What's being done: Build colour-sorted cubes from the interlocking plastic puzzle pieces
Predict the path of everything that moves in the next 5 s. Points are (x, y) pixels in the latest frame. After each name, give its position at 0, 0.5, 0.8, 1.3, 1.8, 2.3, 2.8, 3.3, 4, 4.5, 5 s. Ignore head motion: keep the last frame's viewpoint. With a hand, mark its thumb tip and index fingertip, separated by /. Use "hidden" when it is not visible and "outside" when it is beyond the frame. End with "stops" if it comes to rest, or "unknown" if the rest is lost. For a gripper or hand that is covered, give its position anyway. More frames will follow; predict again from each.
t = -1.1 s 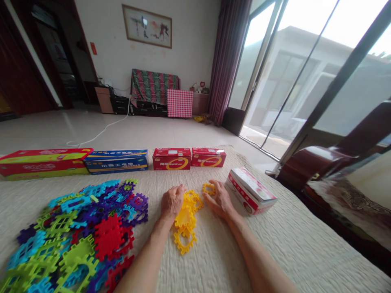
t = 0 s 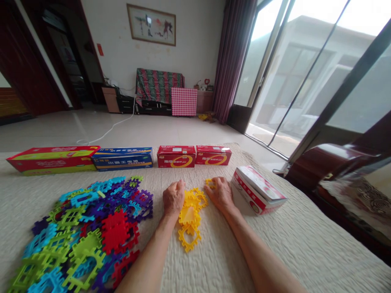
yellow open-frame puzzle piece: hidden (195, 196) (193, 197) (209, 197) (213, 187) (211, 183) stops
yellow solid square puzzle piece: hidden hidden hidden hidden hidden hidden hidden hidden hidden (178, 216) (197, 193)
left hand: (180, 181)/(185, 185) (186, 188)/(190, 186) (175, 185)/(179, 188) (175, 185)/(179, 188) (176, 185)/(179, 188) (175, 184)/(178, 187) (171, 181)/(176, 183) (163, 191)/(168, 188) (173, 188)/(178, 184) (162, 187)/(167, 182) (162, 186)/(165, 182)
right hand: (207, 186)/(211, 180) (202, 198)/(196, 196) (198, 197)/(193, 193) (212, 201)/(205, 191) (217, 194)/(208, 184) (218, 190)/(208, 177) (197, 200)/(195, 194) (198, 199)/(195, 198) (195, 207)/(193, 196) (176, 231)/(168, 216) (210, 193)/(203, 190)

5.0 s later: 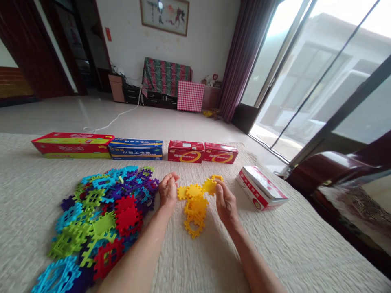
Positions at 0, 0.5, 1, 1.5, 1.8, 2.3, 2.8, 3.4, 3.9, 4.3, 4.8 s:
yellow solid square puzzle piece: (210, 187) (219, 197) (219, 180) (217, 177) (217, 177) (216, 177) (216, 177) (216, 177) (216, 177) hidden hidden
yellow solid square puzzle piece: (194, 191) (194, 191) (194, 191) (194, 191) (194, 191) (194, 191) (192, 191) (214, 197) (219, 189) (218, 175) (217, 175)
right hand: (219, 188)/(212, 185) (214, 195)/(225, 187) (217, 184)/(222, 176) (213, 179)/(221, 172) (215, 181)/(220, 172) (208, 179)/(208, 173) (188, 194)/(192, 184) (215, 204)/(214, 189) (217, 194)/(220, 185) (217, 178)/(220, 173) (204, 189)/(204, 187)

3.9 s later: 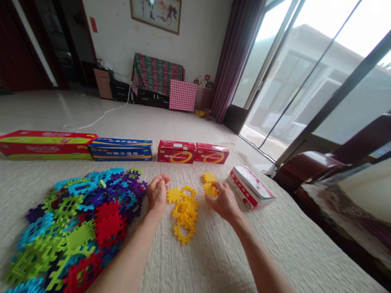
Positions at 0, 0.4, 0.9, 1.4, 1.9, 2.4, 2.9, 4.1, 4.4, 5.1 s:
yellow solid square puzzle piece: (210, 190) (209, 175) (209, 176) (209, 176) (209, 176) (209, 176) hidden hidden hidden hidden
yellow open-frame puzzle piece: (188, 192) (188, 192) (188, 192) (193, 189) (209, 199) (206, 196) (209, 174) stops
yellow solid square puzzle piece: hidden hidden hidden hidden (191, 205) (191, 205) (191, 205) (199, 191) (205, 197) (202, 204)
right hand: (208, 194)/(211, 185) (208, 178)/(211, 173) (195, 190)/(194, 189) (199, 186)/(198, 188) (223, 194)/(212, 191) (207, 203)/(211, 197) (208, 177)/(212, 173) (205, 189)/(205, 192) (216, 197)/(210, 195) (200, 211)/(206, 203)

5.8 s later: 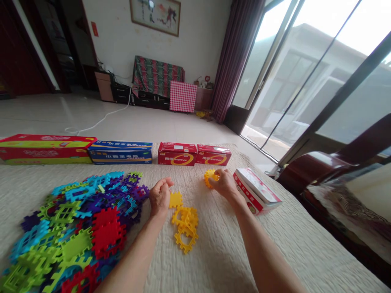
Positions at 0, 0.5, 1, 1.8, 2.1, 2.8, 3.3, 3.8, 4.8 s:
yellow solid square puzzle piece: (176, 199) (176, 199) (181, 201) (202, 184) (213, 174) stops
yellow open-frame puzzle piece: (180, 216) (180, 216) (180, 216) (180, 216) (180, 216) (180, 216) (180, 216) (180, 213) (211, 201)
yellow puzzle piece with arched hole: (186, 238) (186, 238) (186, 238) (186, 238) (186, 238) (186, 238) (186, 238) (186, 229) (190, 231)
right hand: (211, 179)/(214, 175) (200, 194)/(200, 192) (181, 206)/(184, 197) (200, 190)/(200, 180) (213, 176)/(215, 169) (197, 215)/(193, 210) (187, 230)/(187, 215) (193, 223)/(190, 220) (213, 205)/(213, 192)

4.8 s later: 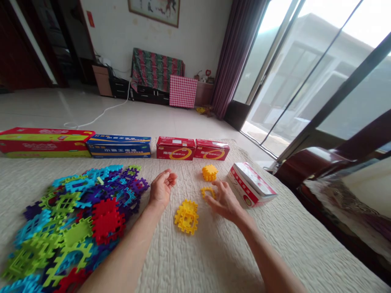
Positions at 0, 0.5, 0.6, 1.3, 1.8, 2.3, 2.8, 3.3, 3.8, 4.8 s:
yellow open-frame puzzle piece: (208, 194) (209, 184) (211, 172) (209, 169) (209, 169) (209, 169) (209, 169) (209, 169) hidden hidden
yellow puzzle piece with arched hole: (188, 221) (188, 221) (188, 221) (188, 221) (188, 219) (195, 195) (206, 199) (207, 200) (210, 168) (209, 168)
right hand: (210, 197)/(210, 185) (208, 190)/(210, 181) (210, 179)/(213, 172) (205, 187)/(205, 183) (191, 237)/(184, 210) (197, 204)/(192, 193) (210, 194)/(213, 201) (207, 209)/(209, 199) (217, 174)/(211, 163) (180, 221)/(181, 202)

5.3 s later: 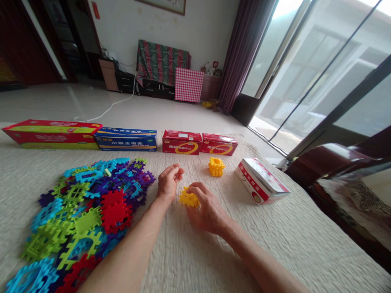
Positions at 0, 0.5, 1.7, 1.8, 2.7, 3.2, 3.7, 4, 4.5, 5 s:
yellow window-grid puzzle piece: (191, 198) (209, 187) (218, 161) (217, 161) (216, 161) (204, 162) (204, 162) (204, 162) (204, 162) (202, 185)
right hand: (192, 208)/(186, 194) (213, 195)/(207, 184) (221, 166)/(217, 155) (221, 165)/(217, 153) (213, 164)/(218, 155) (210, 175)/(207, 168) (194, 213)/(190, 202) (206, 171)/(202, 165) (204, 160)/(203, 159) (206, 180)/(203, 180)

